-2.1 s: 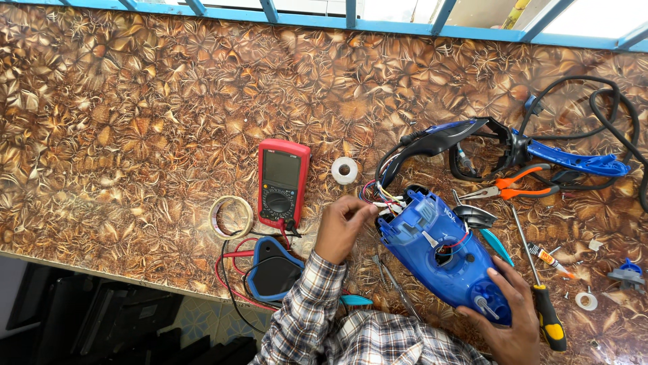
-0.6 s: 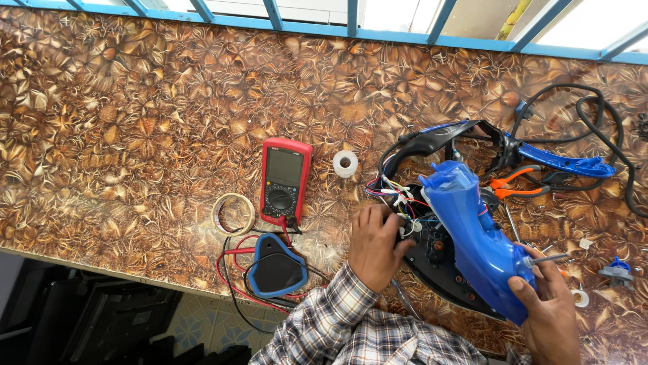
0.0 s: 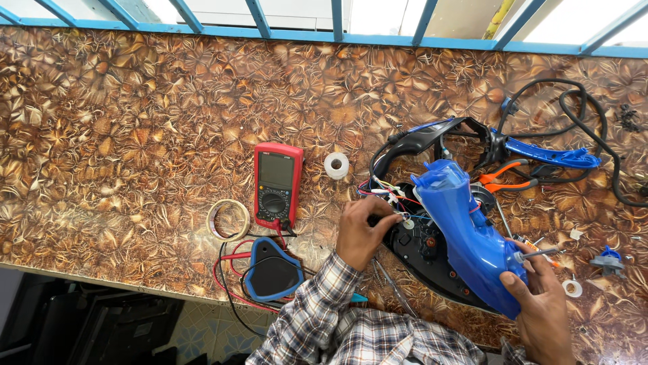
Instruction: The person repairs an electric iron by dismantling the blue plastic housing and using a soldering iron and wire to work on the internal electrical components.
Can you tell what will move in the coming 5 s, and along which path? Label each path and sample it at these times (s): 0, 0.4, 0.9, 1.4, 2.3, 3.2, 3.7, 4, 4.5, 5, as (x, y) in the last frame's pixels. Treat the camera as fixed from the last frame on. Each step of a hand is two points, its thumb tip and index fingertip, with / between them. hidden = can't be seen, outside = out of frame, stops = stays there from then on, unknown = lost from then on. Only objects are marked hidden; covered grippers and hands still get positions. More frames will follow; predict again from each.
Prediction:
blue plastic iron housing: (469, 237) (458, 242) (440, 250) (434, 247) (429, 245) (429, 243) (431, 240) (436, 234) (434, 236) (427, 237)
bundle of colored wires with white connectors: (387, 195) (383, 196) (375, 193) (375, 193) (375, 193) (375, 193) (375, 193) (382, 179) (382, 181) (383, 173)
left hand: (398, 214)/(389, 213) (409, 230)/(396, 226) (379, 249)/(390, 240) (367, 214)/(372, 205) (373, 211)/(377, 211) (401, 223)/(379, 203) (403, 227)/(390, 206) (439, 225)/(397, 197) (431, 228)/(394, 198) (415, 227)/(383, 191)
right hand: (507, 273)/(514, 242) (493, 280)/(508, 247) (461, 301)/(488, 259) (454, 300)/(477, 259) (439, 304)/(476, 258) (436, 298)/(472, 258) (435, 292)/(476, 245) (439, 278)/(484, 238) (445, 286)/(481, 249) (439, 302)/(473, 255)

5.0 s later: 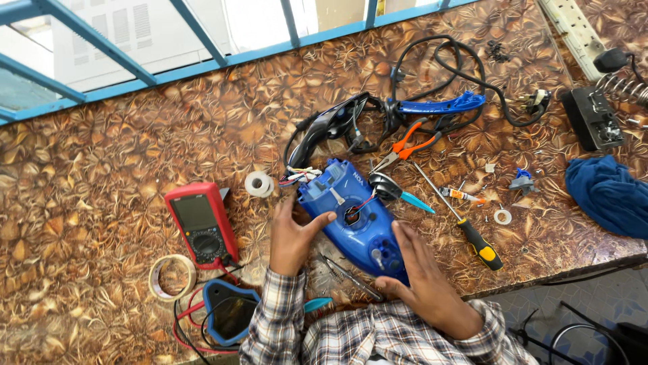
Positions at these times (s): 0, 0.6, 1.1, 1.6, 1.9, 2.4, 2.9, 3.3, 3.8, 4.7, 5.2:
blue plastic iron housing: (353, 219) (370, 227) (390, 185) (394, 177) (390, 186) (392, 173) (394, 170) (393, 171) stops
teal plastic trim strip: (417, 203) (408, 193) (386, 189) (377, 179) (380, 182) (373, 174) (371, 175) (370, 176) (367, 175) (403, 186) (393, 181)
black and silver iron dial: (385, 187) (390, 192) (360, 161) (365, 160) (360, 168) (358, 161) stops
left hand: (335, 215)/(303, 191) (401, 207)/(391, 171) (366, 166)/(357, 161) (371, 159)/(359, 140) (361, 167)/(366, 146) (370, 154)/(363, 146) (372, 151)/(362, 145) (370, 153)/(360, 147) stops
right hand: (382, 276)/(400, 220) (410, 200)/(411, 192) (395, 181)/(380, 185) (384, 178)/(374, 173) (387, 181)/(372, 176) (384, 175)/(369, 171) (383, 175)/(369, 172) (383, 175)/(365, 172) (382, 177)/(363, 174) (396, 171)/(388, 172) (398, 172)/(380, 171)

